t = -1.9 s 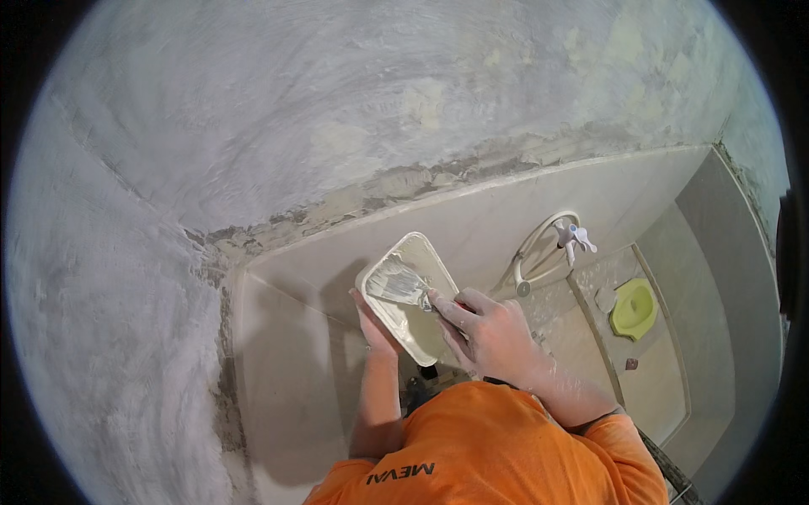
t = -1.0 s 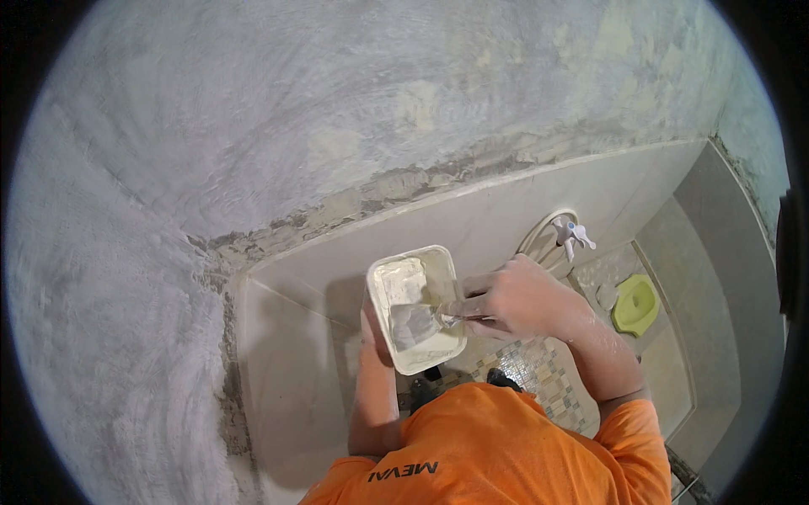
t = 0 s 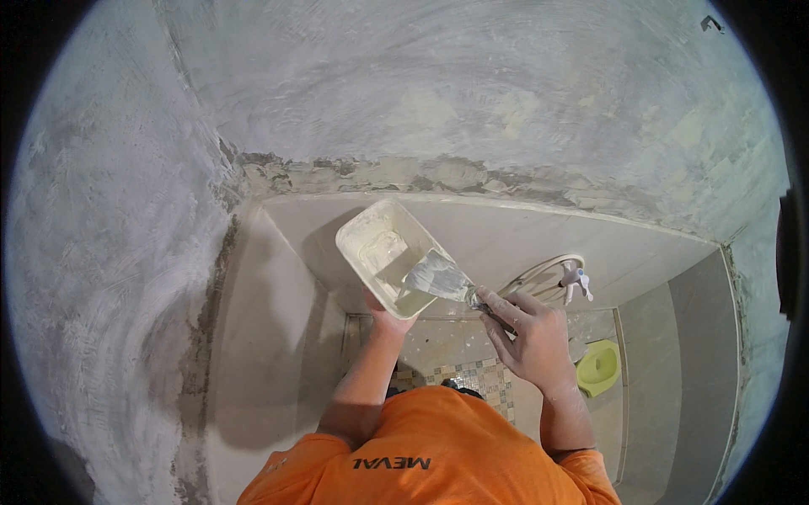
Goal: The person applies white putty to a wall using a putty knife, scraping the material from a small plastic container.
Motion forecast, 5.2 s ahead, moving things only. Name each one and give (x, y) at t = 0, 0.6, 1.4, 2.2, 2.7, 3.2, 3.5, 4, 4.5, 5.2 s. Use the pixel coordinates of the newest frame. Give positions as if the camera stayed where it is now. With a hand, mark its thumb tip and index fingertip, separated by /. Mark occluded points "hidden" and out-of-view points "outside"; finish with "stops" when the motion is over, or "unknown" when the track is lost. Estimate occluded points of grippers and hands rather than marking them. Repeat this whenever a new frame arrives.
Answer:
white plastic putty container: (393, 258) (411, 267) (428, 264) (454, 266) (442, 252) (432, 254) (427, 251) (428, 263) (423, 247) (386, 205)
putty knife with red and black handle: (463, 292) (475, 296) (473, 302) (500, 291) (467, 289) (474, 336) (452, 316) (478, 304) (516, 242) (494, 201)
left hand: (365, 270)/(398, 248) (387, 262)/(409, 246) (401, 267)/(419, 240) (416, 255)/(451, 250) (403, 245)/(436, 243) (397, 242)/(428, 239) (391, 237)/(423, 238) (401, 250)/(429, 256) (391, 229)/(420, 230) (337, 197)/(371, 188)
right hand: (489, 320)/(484, 293) (507, 327)/(505, 298) (487, 333)/(488, 308) (515, 314)/(500, 315) (479, 328)/(482, 295) (478, 378)/(483, 349) (468, 356)/(463, 325) (500, 327)/(489, 303) (515, 267)/(509, 252) (461, 212)/(487, 208)

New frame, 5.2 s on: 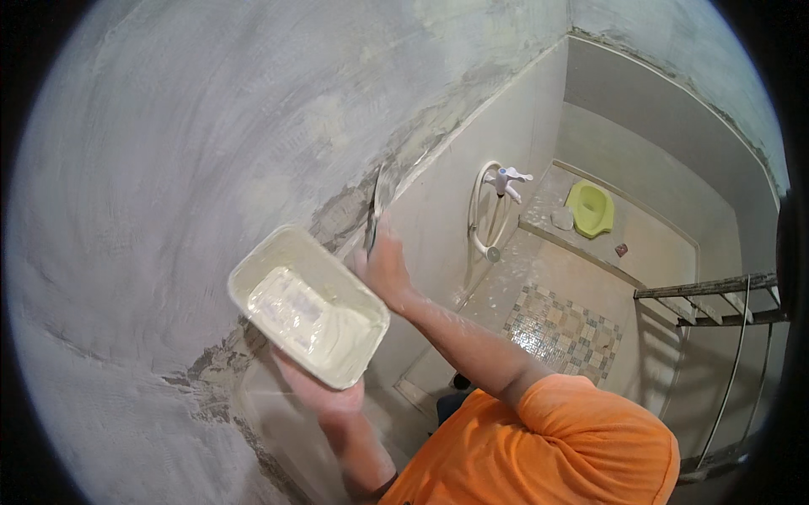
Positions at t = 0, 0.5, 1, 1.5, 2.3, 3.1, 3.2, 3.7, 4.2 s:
white plastic putty container: (308, 306) (298, 314) (318, 310) (310, 313) (325, 314) (304, 318) (308, 316) (312, 321) (317, 318)
putty knife with red and black handle: (378, 210) (424, 165) (457, 168) (390, 231) (430, 208) (433, 220) (451, 175) (375, 260) (414, 150)
left hand: (271, 341)/(287, 306) (296, 352)/(272, 312) (284, 326)/(300, 299) (297, 343)/(289, 315) (290, 323)/(305, 297) (272, 337)/(285, 309) (274, 334)/(287, 303) (280, 339)/(293, 312) (286, 332)/(295, 306)
right hand: (366, 245)/(379, 220) (413, 187)/(421, 184) (450, 193)/(452, 187) (399, 269)/(406, 245) (441, 233)/(438, 211) (430, 246)/(435, 218) (448, 197)/(458, 175) (388, 298)/(391, 266) (400, 173)/(419, 160)

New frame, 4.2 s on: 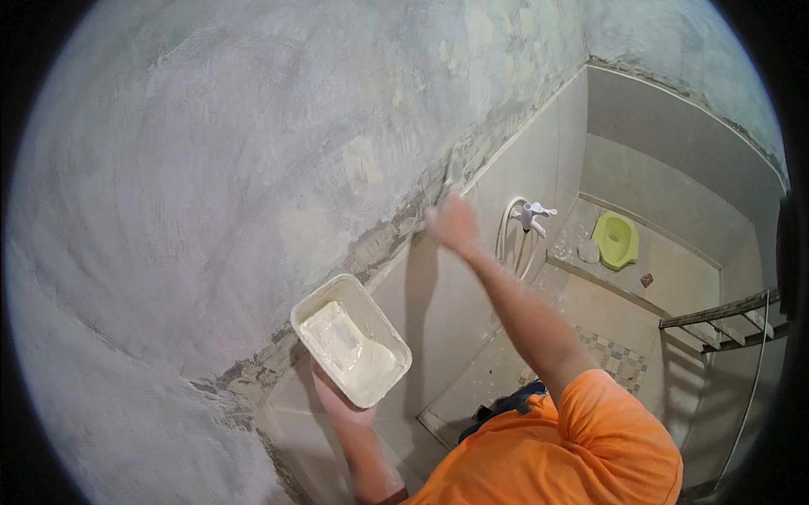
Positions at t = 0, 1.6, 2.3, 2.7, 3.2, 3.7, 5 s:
white plastic putty container: (350, 340) (341, 343) (332, 351) (322, 351) (318, 353) (327, 362) (398, 341)
putty knife with red and black handle: (446, 187) (421, 225) (443, 224) (423, 315) (426, 365) (417, 383) (443, 336)
left hand: (320, 350)/(330, 327) (309, 364)/(319, 340) (297, 360)/(311, 335) (288, 365)/(301, 339) (284, 384)/(300, 348) (294, 399)/(307, 363) (364, 355)/(388, 334)
right hand: (433, 209)/(451, 197) (411, 262)/(427, 239) (440, 254)/(448, 239) (448, 350)/(431, 318) (457, 377)/(437, 353) (449, 391)/(430, 365) (464, 330)/(447, 347)

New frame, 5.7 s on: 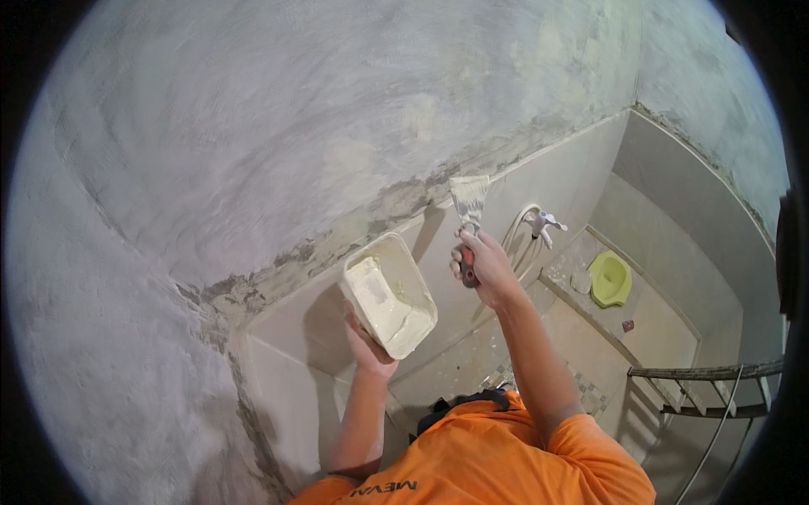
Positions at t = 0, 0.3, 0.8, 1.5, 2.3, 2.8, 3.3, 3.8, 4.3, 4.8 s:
white plastic putty container: (388, 295) (353, 292) (324, 292) (330, 290) (285, 291) (300, 292) (290, 299) (302, 298) (299, 296) (292, 299)
putty knife with red and black handle: (470, 229) (463, 206) (401, 230) (410, 241) (388, 240) (462, 228) (396, 272) (472, 233) (405, 274) (426, 235)
left hand: (346, 305)/(372, 286) (312, 306)/(333, 278) (288, 317)/(305, 287) (291, 305)/(310, 278) (249, 318)/(258, 289) (257, 315)/(271, 284) (252, 322)/(264, 289) (264, 310)/(277, 280) (258, 309)/(277, 281) (252, 315)/(270, 285)
right hand: (466, 235)/(455, 238) (449, 231)/(468, 209) (378, 270)/(414, 232) (400, 278)/(416, 244) (368, 275)/(379, 271) (455, 259)/(454, 258) (404, 306)/(407, 293) (467, 248)/(466, 251) (416, 301)/(412, 310) (442, 245)/(447, 235)

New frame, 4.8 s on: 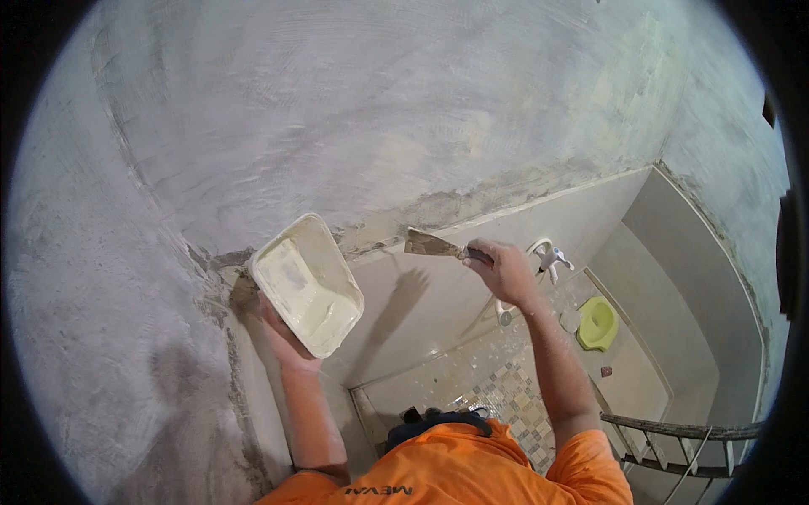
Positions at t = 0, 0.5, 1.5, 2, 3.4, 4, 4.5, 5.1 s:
white plastic putty container: (306, 284) (298, 289) (250, 296) (287, 282) (374, 335) (364, 349) (371, 345) (389, 344)
putty knife with red and black handle: (453, 249) (490, 219) (458, 233) (472, 242) (527, 224) (510, 239) (480, 265) (502, 263)
left hand: (261, 292)/(285, 265) (258, 296)/(276, 266) (239, 319)/(230, 300) (249, 297)/(264, 268) (348, 341)/(356, 319) (336, 347)/(345, 328) (330, 348)/(351, 325) (353, 346)/(374, 326)
right hand: (467, 262)/(472, 253) (502, 224)/(514, 228) (467, 239)/(479, 242) (485, 254)/(493, 253) (535, 233)/(543, 244) (518, 246)/(523, 256) (491, 276)/(495, 274) (504, 273)/(497, 278)

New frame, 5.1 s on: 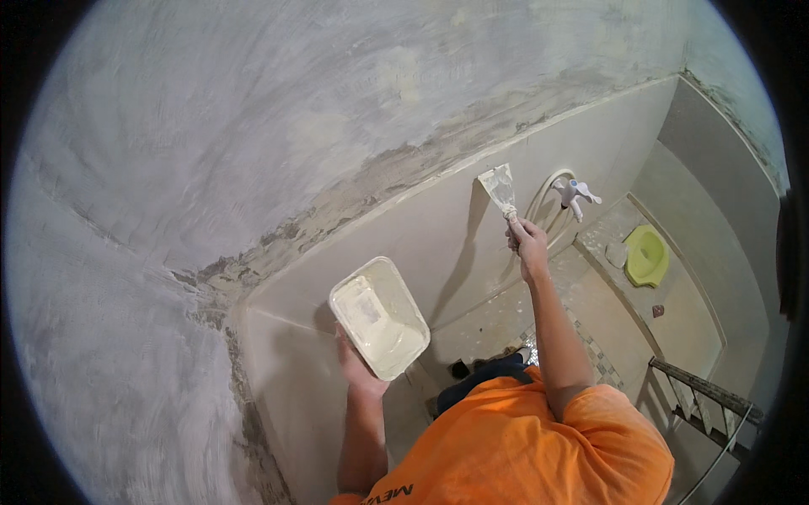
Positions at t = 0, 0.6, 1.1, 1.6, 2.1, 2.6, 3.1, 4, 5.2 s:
white plastic putty container: (378, 318) (361, 322) (336, 323) (323, 318) (294, 320) (291, 319) (309, 321) (311, 318) (362, 322)
putty knife with red and black handle: (507, 207) (460, 219) (473, 232) (363, 302) (382, 348) (383, 332) (372, 343) (386, 348) (390, 357)
left hand: (338, 326)/(364, 301) (327, 325)/(347, 302) (300, 336)/(319, 311) (291, 335)/(312, 310) (266, 348)/(283, 315) (265, 350)/(277, 315) (279, 354)/(295, 319) (273, 350)/(287, 322) (330, 317)/(338, 322)
right hand: (511, 218)/(505, 225) (468, 234)/(465, 243) (475, 251)/(472, 260) (385, 317)/(391, 308) (400, 365)/(404, 348) (397, 357)/(403, 347) (390, 359)/(395, 352) (412, 365)/(408, 345) (398, 347)/(410, 352)

